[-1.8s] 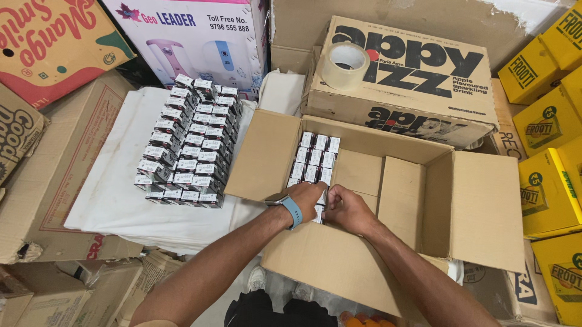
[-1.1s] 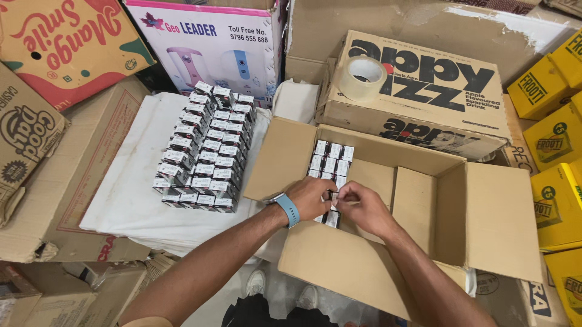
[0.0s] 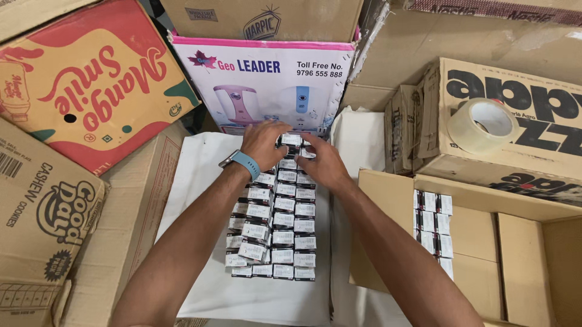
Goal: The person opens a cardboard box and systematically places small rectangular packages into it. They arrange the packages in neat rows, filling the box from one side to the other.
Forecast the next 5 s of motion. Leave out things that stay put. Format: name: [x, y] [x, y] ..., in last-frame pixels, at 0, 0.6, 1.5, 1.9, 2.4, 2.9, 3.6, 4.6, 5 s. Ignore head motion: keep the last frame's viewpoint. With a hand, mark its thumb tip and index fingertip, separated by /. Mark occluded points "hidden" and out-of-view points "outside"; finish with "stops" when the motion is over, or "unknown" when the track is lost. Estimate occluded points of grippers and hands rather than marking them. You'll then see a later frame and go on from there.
small black and white package: [291, 142] [299, 144] [463, 207] [485, 209] [450, 209] [447, 207] [457, 210] stops
left hand: [286, 147]/[291, 127] [290, 146]/[301, 128] [463, 211]/[479, 188] [474, 211]/[474, 196] [447, 231]/[442, 209] [449, 233]/[445, 210] [455, 234]/[455, 209] [319, 236]/[323, 200] [243, 257]/[244, 221]
right hand: [297, 159]/[300, 134] [308, 157]/[306, 135] [479, 239]/[483, 196] [502, 237]/[511, 206] [461, 229]/[466, 205] [462, 229]/[465, 209] [484, 229]/[483, 210] [364, 240]/[360, 201] [280, 254]/[272, 223]

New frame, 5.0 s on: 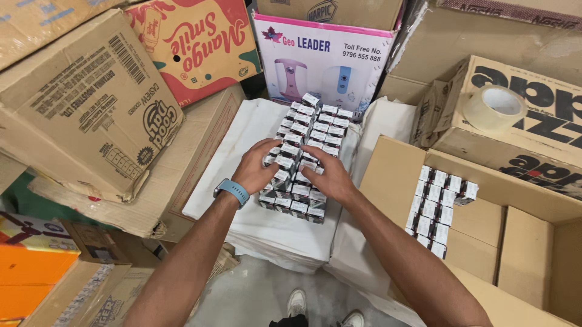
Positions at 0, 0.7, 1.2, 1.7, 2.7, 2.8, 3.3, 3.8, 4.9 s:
small black and white package: [282, 176] [278, 177] [315, 162] [415, 171] [468, 203] [467, 203] stops
left hand: [275, 165]/[282, 140] [267, 184]/[272, 170] [303, 170]/[310, 152] [401, 177]/[410, 158] [468, 213]/[473, 191] [463, 213]/[469, 192] [460, 209]/[463, 192] [463, 211]/[466, 195] [323, 160]/[328, 145]
right hand: [303, 167]/[302, 145] [281, 187]/[286, 170] [325, 171]/[326, 150] [428, 183]/[435, 163] [479, 221]/[478, 193] [478, 218]/[477, 192] [470, 216]/[469, 195] [475, 218]/[476, 191] [354, 169]/[355, 142]

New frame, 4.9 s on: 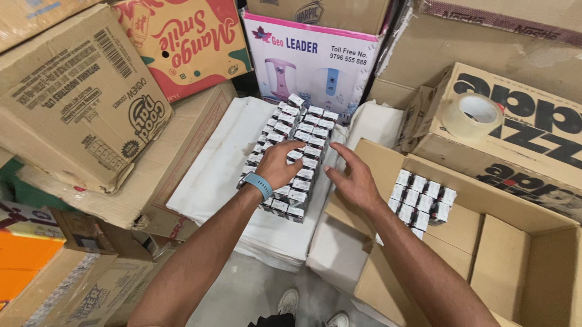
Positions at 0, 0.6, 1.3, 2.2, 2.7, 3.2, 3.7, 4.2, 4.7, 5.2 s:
small black and white package: hidden [265, 163] [280, 164] [416, 185] [440, 222] [431, 226] [431, 226] [438, 225] stops
left hand: [300, 160]/[306, 145] [253, 168]/[258, 153] [269, 167]/[273, 153] [410, 189]/[415, 172] [446, 231]/[446, 214] [426, 233]/[430, 222] [430, 236]/[436, 226] [437, 229]/[445, 218] [373, 186]/[380, 169] [287, 158]/[292, 143]
right hand: [327, 170]/[330, 143] [268, 173]/[271, 155] [282, 171]/[284, 152] [430, 197]/[436, 175] [459, 232]/[457, 213] [444, 241]/[442, 214] [441, 243]/[449, 208] [448, 236]/[457, 204] [405, 206]/[415, 174] [317, 173]/[322, 146]

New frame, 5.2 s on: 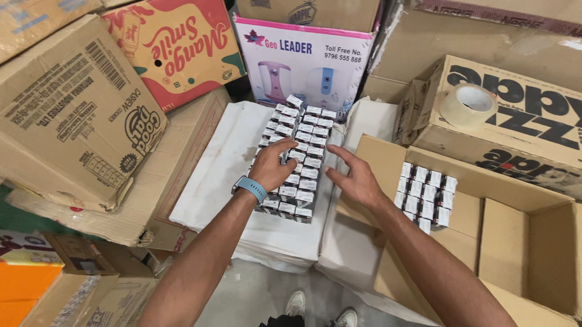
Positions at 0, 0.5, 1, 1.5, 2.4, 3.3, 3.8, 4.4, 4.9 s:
small black and white package: [275, 153] [274, 155] [274, 162] [308, 156] [446, 198] [446, 228] [438, 231] [438, 232] [440, 235]
left hand: [295, 159]/[298, 143] [262, 161]/[266, 146] [264, 172]/[266, 156] [301, 161]/[299, 146] [444, 211]/[447, 186] [445, 236]/[448, 222] [437, 237]/[437, 228] [437, 237]/[434, 230] [439, 234]/[437, 223]
right hand: [328, 171]/[329, 145] [284, 164]/[285, 147] [278, 168]/[280, 152] [316, 165]/[317, 147] [464, 212]/[464, 193] [460, 245]/[453, 215] [449, 248]/[441, 223] [452, 251]/[448, 211] [456, 245]/[458, 212]

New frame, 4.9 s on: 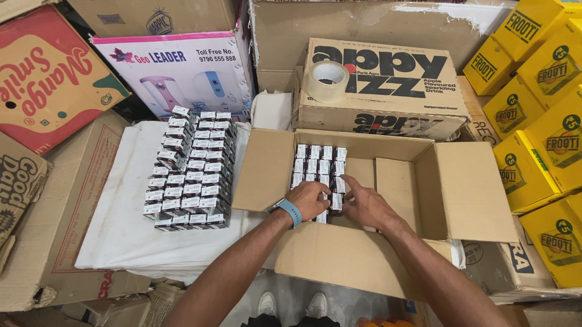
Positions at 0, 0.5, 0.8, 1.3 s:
left hand: [327, 203]/[328, 193] [289, 180]/[297, 154] [238, 172]/[243, 144] [156, 178]/[158, 152]
right hand: [343, 208]/[342, 178] [316, 179]/[320, 148] [273, 174]/[275, 140] [190, 174]/[188, 145]

